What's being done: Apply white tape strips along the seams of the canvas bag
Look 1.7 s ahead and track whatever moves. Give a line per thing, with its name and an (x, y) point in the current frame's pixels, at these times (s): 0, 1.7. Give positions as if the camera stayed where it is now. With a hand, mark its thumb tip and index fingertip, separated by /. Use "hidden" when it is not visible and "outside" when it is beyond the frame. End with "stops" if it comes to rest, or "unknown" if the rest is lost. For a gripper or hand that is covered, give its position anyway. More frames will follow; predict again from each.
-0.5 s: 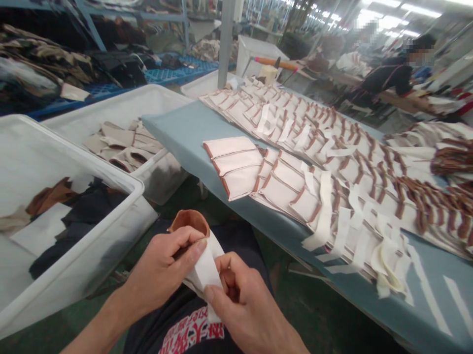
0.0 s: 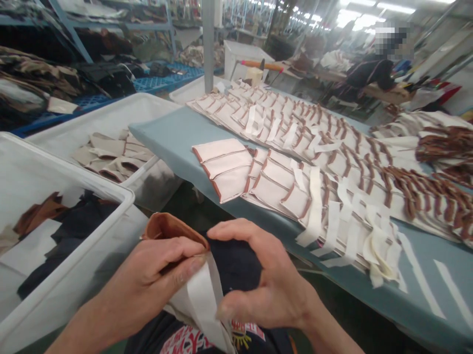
white tape strip: (205, 303) (204, 323)
left hand: (201, 256)/(207, 271) (186, 257)/(186, 259)
right hand: (205, 296)/(211, 244) (198, 273)/(209, 289)

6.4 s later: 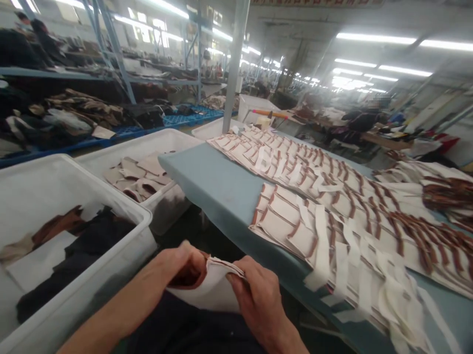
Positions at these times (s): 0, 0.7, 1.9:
cream canvas bag with brown lining: (211, 285) (225, 323) (215, 307)
left hand: (207, 248)/(201, 281) (213, 289)/(212, 314) (217, 260)/(210, 286)
right hand: (231, 271)/(229, 279) (204, 304)/(225, 298) (212, 286)/(216, 293)

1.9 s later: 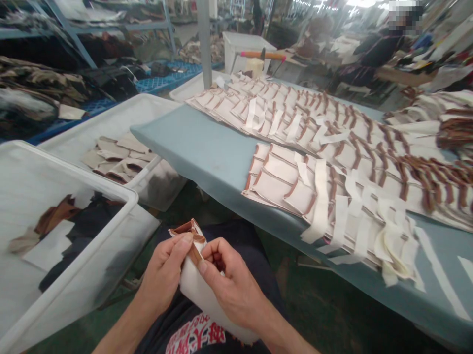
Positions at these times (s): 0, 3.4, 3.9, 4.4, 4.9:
cream canvas bag with brown lining: (200, 280) hidden (185, 318) (187, 309) (202, 314)
white tape strip: (302, 168) (242, 219) (202, 287) (205, 261) (208, 261)
right hand: (192, 263)/(201, 266) (238, 210)/(235, 205) (200, 268)/(207, 270) (201, 255)/(203, 256) (204, 239)/(203, 250)

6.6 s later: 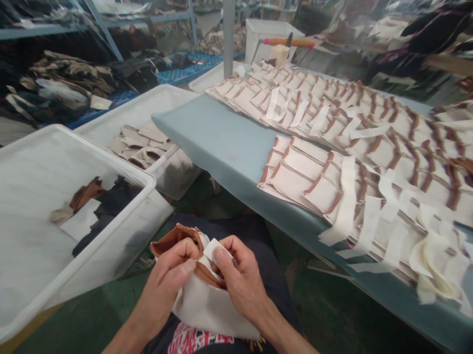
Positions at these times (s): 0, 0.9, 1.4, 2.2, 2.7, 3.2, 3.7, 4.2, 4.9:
cream canvas bag with brown lining: (203, 295) (206, 279) (199, 277) (208, 267) (206, 255) (205, 260) (197, 274) (208, 281) (205, 273)
white tape strip: (217, 256) (232, 264) (230, 266) (235, 260) (240, 258) (223, 263) (210, 254) (220, 261) (216, 270)
left hand: (195, 256)/(190, 273) (206, 247)/(215, 267) (202, 243)/(213, 259) (213, 247)/(217, 251) (215, 250)/(224, 255) (206, 256)/(219, 257) (195, 243)/(203, 250) (216, 247)/(213, 260) (201, 225)/(199, 236)
right hand: (213, 247)/(215, 262) (223, 254)/(224, 271) (215, 249)/(216, 266) (221, 239)/(221, 255) (222, 243)/(226, 248) (219, 243)/(221, 253) (217, 259)/(216, 251) (222, 261)/(222, 262) (236, 307)/(231, 319)

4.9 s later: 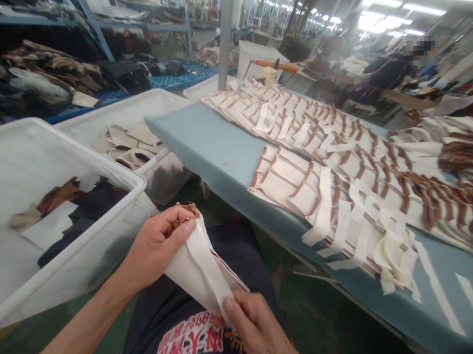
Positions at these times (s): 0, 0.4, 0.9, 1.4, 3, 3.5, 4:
cream canvas bag with brown lining: (200, 270) (199, 288) (206, 316) (223, 325) (213, 304) (219, 302) (224, 304)
white tape strip: (211, 267) (202, 278) (201, 337) (221, 333) (220, 325) (222, 318) (222, 320)
left hand: (199, 222)/(196, 233) (202, 238)/(199, 256) (204, 275)/(195, 301) (215, 273)/(211, 296) unknown
right hand: (228, 304)/(223, 319) (243, 266)/(243, 244) (181, 306)/(230, 284) (227, 278)/(241, 291) (218, 272)/(228, 291) (229, 271)/(227, 284) (230, 263)/(238, 284)

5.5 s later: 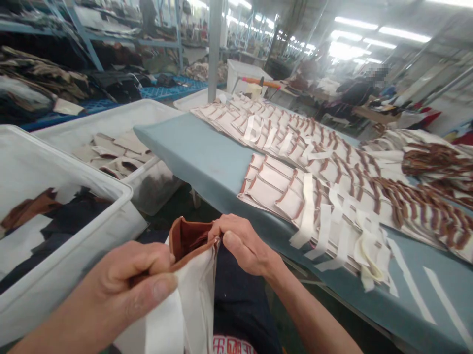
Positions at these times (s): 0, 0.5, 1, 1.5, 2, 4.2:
cream canvas bag with brown lining: (188, 295) (168, 305) (200, 310) (200, 308) (195, 318) (187, 319)
right hand: (221, 237)/(211, 250) (211, 274)/(229, 274) (209, 275)/(228, 268) (214, 262)/(224, 263) (211, 267)/(215, 271) (208, 274)/(205, 280)

